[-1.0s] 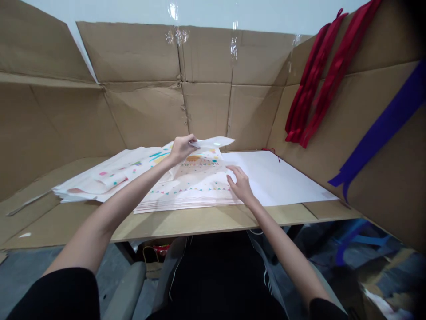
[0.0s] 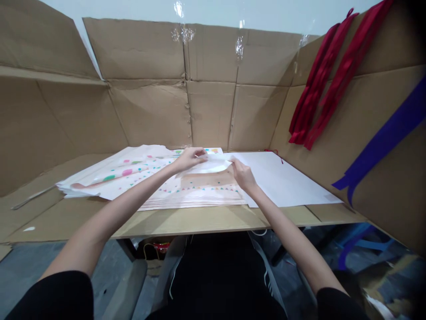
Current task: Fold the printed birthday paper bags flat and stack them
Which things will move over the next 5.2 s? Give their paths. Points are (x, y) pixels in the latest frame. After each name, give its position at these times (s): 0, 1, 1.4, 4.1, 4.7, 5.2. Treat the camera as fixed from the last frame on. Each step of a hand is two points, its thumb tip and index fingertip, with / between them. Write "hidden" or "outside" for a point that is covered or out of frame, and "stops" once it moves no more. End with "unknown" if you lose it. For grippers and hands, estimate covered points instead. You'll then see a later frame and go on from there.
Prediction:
printed birthday paper bag: (206, 172) (204, 171) (208, 168) hidden (151, 168) (156, 171)
left hand: (207, 160)/(207, 158) (178, 173)/(187, 170) (212, 181)/(212, 176) unknown
right hand: (233, 165)/(228, 164) (220, 182)/(215, 182) (214, 180)/(217, 180) unknown

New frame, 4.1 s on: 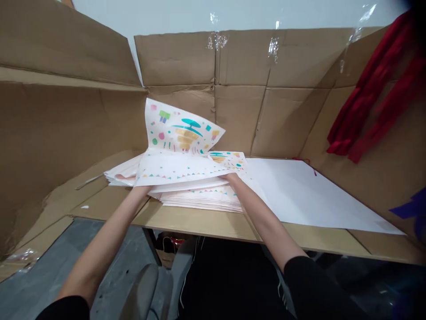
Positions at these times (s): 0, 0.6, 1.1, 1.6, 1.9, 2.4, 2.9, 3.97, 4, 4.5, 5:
printed birthday paper bag: hidden (179, 167) (182, 170) (195, 170) (191, 167) (191, 169) (192, 169) (192, 167) (192, 167) (191, 167) hidden
plain white paper sheet: (306, 191) (306, 191) (306, 191) (306, 191) (306, 191) (306, 191) (306, 191) (306, 191) (306, 191) (311, 183) (315, 183)

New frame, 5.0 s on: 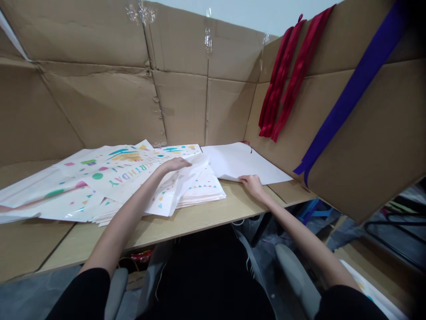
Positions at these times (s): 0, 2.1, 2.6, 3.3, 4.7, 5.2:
plain white paper sheet: (243, 164) (234, 175) (229, 173) (224, 181) (234, 184) (234, 183)
right hand: (242, 180)/(236, 179) (208, 172)/(206, 171) (186, 174)/(185, 174) (195, 176)/(192, 175) (193, 190)/(186, 185) (189, 190)/(183, 184)

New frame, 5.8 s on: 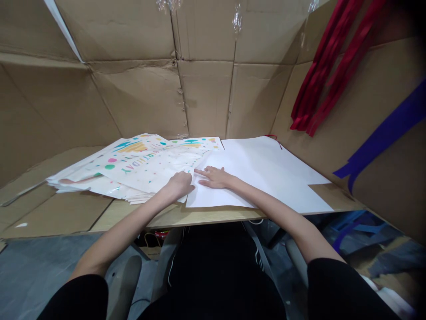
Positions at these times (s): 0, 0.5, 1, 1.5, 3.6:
left hand: (193, 186)/(188, 182) (181, 180)/(182, 182) (182, 179)/(181, 182) (184, 181)/(186, 182) (182, 184)/(183, 182)

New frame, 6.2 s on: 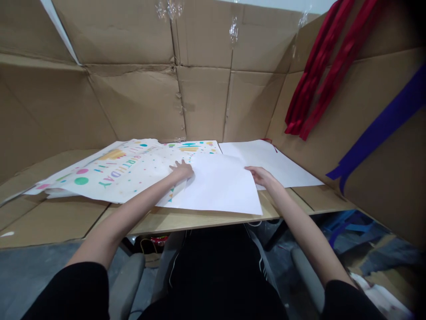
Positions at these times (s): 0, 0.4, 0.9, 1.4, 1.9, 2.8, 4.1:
printed birthday paper bag: hidden (127, 170) (131, 171) (133, 171) (136, 171) (150, 171) (154, 166)
plain white paper sheet: (210, 182) (211, 180) (216, 177) (216, 178) (218, 180) (228, 179) (225, 162)
right hand: (244, 170)/(244, 169) (243, 174)/(241, 166) (249, 173)/(245, 166) (242, 172)/(239, 165) (239, 171)/(240, 166) (234, 173)/(235, 165) (229, 174)/(227, 165)

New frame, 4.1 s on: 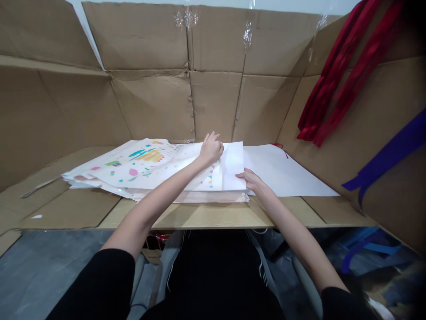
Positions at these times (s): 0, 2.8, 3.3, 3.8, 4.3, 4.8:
printed birthday paper bag: (163, 165) (209, 168) stops
left hand: (222, 145)/(221, 149) (218, 181)/(228, 176) (218, 178)/(227, 175) (219, 180)/(227, 177) (216, 193)/(218, 183) (170, 186)/(175, 179)

